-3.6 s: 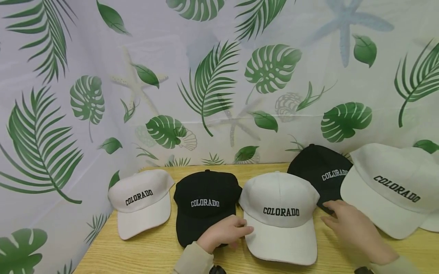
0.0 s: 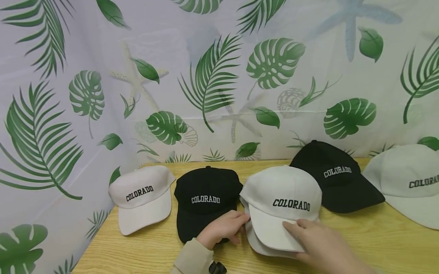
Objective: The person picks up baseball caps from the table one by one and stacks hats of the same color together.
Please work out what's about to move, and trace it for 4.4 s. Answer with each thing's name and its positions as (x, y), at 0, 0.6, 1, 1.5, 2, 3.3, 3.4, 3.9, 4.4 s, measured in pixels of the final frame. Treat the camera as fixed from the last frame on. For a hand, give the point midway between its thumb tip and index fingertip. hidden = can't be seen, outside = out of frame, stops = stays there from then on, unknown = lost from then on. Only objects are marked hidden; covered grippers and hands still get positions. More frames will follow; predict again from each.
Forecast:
left hand: (255, 214) (255, 217) (256, 218) (255, 216) (255, 218) (255, 222) (255, 222) (258, 223) (269, 226)
right hand: (289, 233) (282, 237) (285, 238) (315, 220) (316, 219) (307, 212) (307, 212) (309, 214) (313, 190)

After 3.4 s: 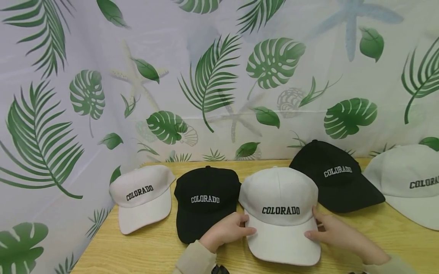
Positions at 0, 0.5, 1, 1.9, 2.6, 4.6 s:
left hand: (254, 222) (257, 223) (269, 226) (301, 259) (302, 259) (249, 215)
right hand: (307, 212) (309, 214) (313, 190) (270, 172) (273, 167) unknown

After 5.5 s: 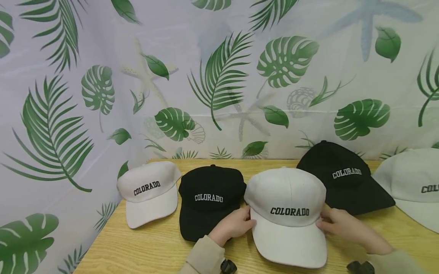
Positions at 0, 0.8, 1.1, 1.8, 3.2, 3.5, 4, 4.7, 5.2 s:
white Colorado baseball cap: (287, 215) (287, 215) (287, 216) (288, 215) (300, 215) (304, 215) stops
black Colorado baseball cap: (344, 177) (344, 177) (344, 177) (342, 176) (350, 154) (345, 144) (287, 147) (227, 172) (210, 177)
left hand: (260, 209) (262, 208) (263, 213) (262, 215) (273, 208) (277, 208) (266, 185) (221, 182) (199, 184)
right hand: (315, 216) (307, 215) (307, 215) (352, 202) (383, 171) (384, 168) (327, 171) (262, 190) (241, 192)

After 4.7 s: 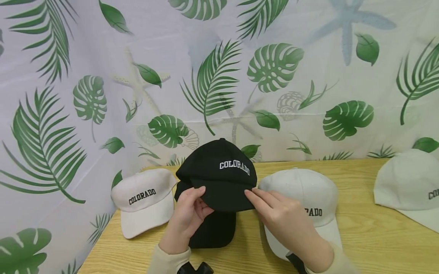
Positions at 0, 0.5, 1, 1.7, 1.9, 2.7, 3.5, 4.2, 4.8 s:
black Colorado baseball cap: (219, 175) (205, 181) (206, 192) (205, 204) (204, 205) (210, 206) (209, 204) stops
left hand: (216, 185) (194, 189) (193, 202) (192, 211) (192, 210) (195, 207) (196, 207) (208, 208) (254, 216)
right hand: (256, 192) (236, 195) (224, 211) (223, 226) (225, 227) (237, 213) (238, 210) (236, 216) (286, 213)

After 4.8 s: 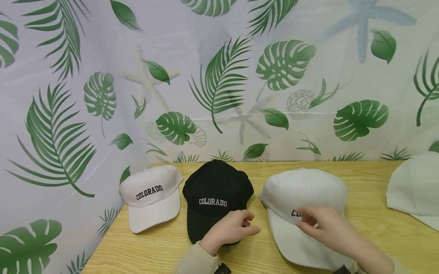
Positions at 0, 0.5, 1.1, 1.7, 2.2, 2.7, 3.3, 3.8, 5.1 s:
white Colorado baseball cap: (305, 213) (308, 216) (310, 212) (312, 205) stops
left hand: (261, 216) (275, 224) (280, 223) (285, 215) (280, 205) (239, 193) (183, 197) (172, 210) (168, 205)
right hand: (294, 214) (341, 214) (335, 211) (335, 205) (336, 204) (337, 205) (334, 206) stops

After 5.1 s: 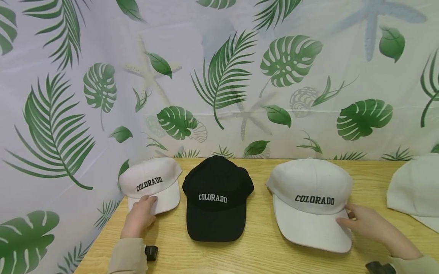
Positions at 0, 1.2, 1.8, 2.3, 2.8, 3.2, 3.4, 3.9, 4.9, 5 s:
pale pinkish-white Colorado cap: (150, 186) (153, 159) (245, 148) (307, 162) (316, 181) (316, 196) (315, 200) (314, 204) stops
left hand: (167, 201) (156, 174) (226, 169) (287, 176) (309, 192) (317, 212) (320, 219) (320, 231) (281, 203) (280, 203)

